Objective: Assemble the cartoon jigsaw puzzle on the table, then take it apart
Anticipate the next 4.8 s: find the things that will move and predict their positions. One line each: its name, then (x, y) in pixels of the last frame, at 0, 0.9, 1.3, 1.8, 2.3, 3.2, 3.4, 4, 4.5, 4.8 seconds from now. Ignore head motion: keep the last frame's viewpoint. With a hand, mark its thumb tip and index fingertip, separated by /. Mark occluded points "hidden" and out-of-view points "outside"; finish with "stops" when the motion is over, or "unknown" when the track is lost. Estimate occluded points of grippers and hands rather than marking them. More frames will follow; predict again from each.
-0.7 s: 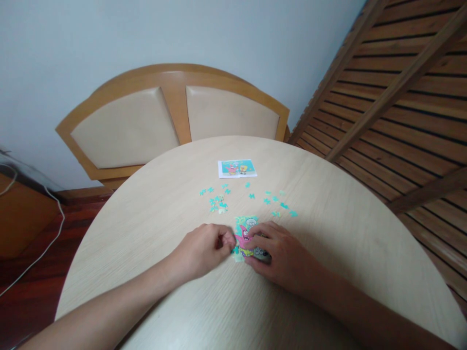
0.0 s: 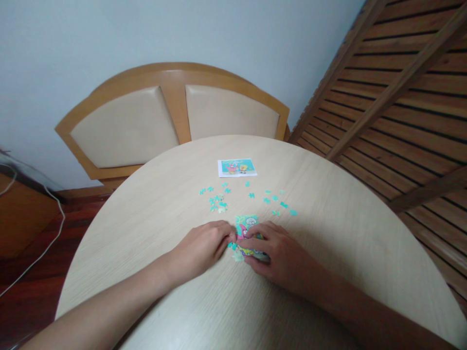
pale green jigsaw piece: (221, 209) (221, 209) (221, 209) (221, 209) (221, 209) (221, 209) (221, 209) (221, 209) (220, 211) (226, 222)
left hand: (229, 239)/(234, 245) (236, 237)/(238, 242) (240, 236)/(240, 242) (235, 238)/(237, 238) (226, 222)/(230, 214) (206, 202)/(216, 197) (207, 203)/(210, 202) (216, 209)/(215, 208) (214, 212)/(219, 211) (225, 220)/(227, 227)
right hand: (248, 256)/(238, 248) (247, 257)/(245, 261) (248, 259)/(240, 257) (249, 259)/(241, 257) (248, 255)/(239, 243) (250, 272)/(239, 233) stops

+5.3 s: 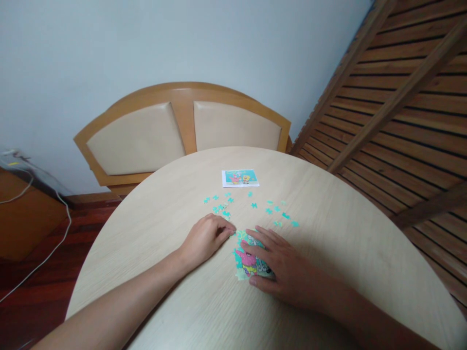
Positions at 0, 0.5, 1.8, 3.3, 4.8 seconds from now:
left hand: (234, 230)/(236, 236) (232, 229)/(238, 235) (228, 239)/(231, 234) (231, 234)/(234, 238) (238, 230)/(237, 231)

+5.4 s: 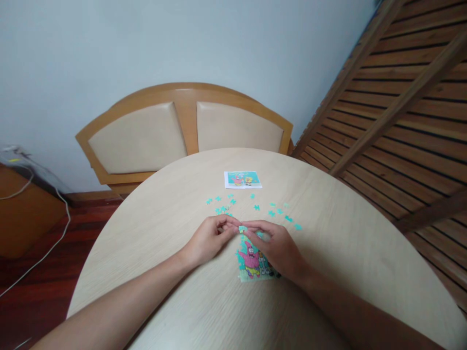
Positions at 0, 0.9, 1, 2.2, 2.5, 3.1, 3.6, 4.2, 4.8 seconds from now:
pale green jigsaw piece: (242, 228) (274, 231) (274, 230) (268, 226) (265, 227) (268, 224) (272, 227) stops
left hand: (241, 228)/(242, 229) (254, 290)/(268, 267) (252, 288)/(267, 268) (255, 284)/(270, 272) (247, 242)/(252, 241) (222, 216)/(223, 212) (220, 213)/(222, 210) (223, 215)/(224, 212) (229, 219)/(231, 216)
right hand: (246, 231)/(240, 226) (275, 230)/(272, 230) (275, 230)/(273, 231) (270, 227)/(266, 225) (268, 228)/(262, 225) (274, 224)/(266, 222) (305, 212)/(301, 213) (286, 229)/(283, 227) (278, 228)/(273, 226)

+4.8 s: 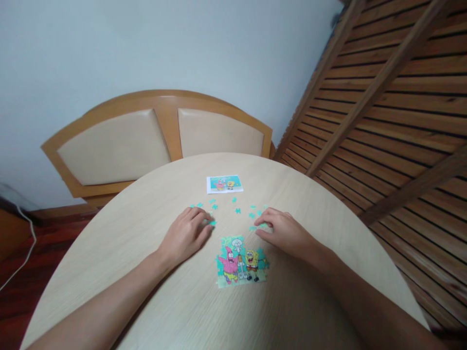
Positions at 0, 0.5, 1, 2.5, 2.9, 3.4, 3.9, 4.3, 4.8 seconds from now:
pale green jigsaw piece: (252, 228) (252, 228) (252, 231) (252, 233) (252, 233) (253, 235) (252, 238) (253, 239) hidden
left hand: (210, 225)/(213, 221) (221, 259)/(228, 250) (223, 262)/(229, 251) (221, 257)/(228, 252) (222, 257)/(228, 252) (220, 257)/(226, 252) (209, 230)/(214, 228) (210, 232)/(215, 227) (216, 257)/(228, 243)
right hand: (259, 230)/(255, 227) (265, 225)/(255, 225) (255, 231)/(254, 230) (259, 234)/(254, 232) (254, 233)/(250, 235) (256, 241)/(255, 232) (255, 238)/(255, 237) (257, 239)/(254, 239) (236, 274)/(229, 274)

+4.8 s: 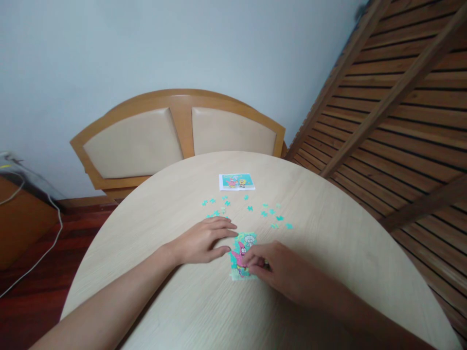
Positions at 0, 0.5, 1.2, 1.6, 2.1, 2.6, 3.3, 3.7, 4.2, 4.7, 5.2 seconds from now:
partly assembled cartoon jigsaw puzzle: (245, 257) (247, 256) (251, 241) (252, 241) (246, 249) stops
turquoise patterned jigsaw piece: hidden hidden (241, 277) (241, 277) (241, 277) (239, 280) (249, 225) (239, 226) (234, 224) (233, 228) (233, 229)
left hand: (229, 251)/(241, 239) (238, 271)/(249, 242) (233, 245)/(240, 225) (235, 259)/(246, 236) (226, 236)/(235, 222) (229, 247)/(236, 247) (228, 227)/(232, 226) (236, 227)/(241, 228) (227, 222)/(232, 224) (229, 226)/(234, 228) (231, 232)/(235, 226)
right hand: (249, 268)/(242, 268) (253, 270)/(250, 274) (254, 276)/(250, 280) (253, 273)/(252, 275) (245, 286)/(244, 278) (248, 287)/(241, 281) (255, 228)/(249, 225) (242, 230)/(242, 227) (241, 242)/(237, 228) (242, 244)/(237, 230) (242, 245)/(238, 231)

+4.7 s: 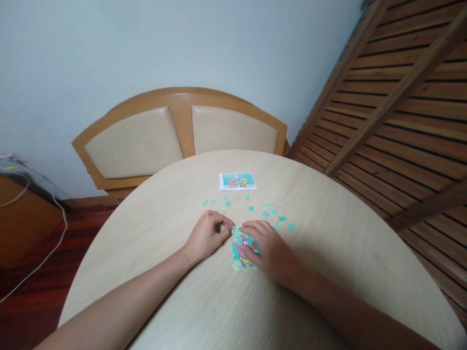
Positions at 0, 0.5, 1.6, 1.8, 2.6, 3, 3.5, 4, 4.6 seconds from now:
left hand: (229, 227)/(234, 228) (231, 232)/(236, 227) (229, 230)/(234, 229) (230, 232)/(235, 230) (232, 237)/(234, 234) stops

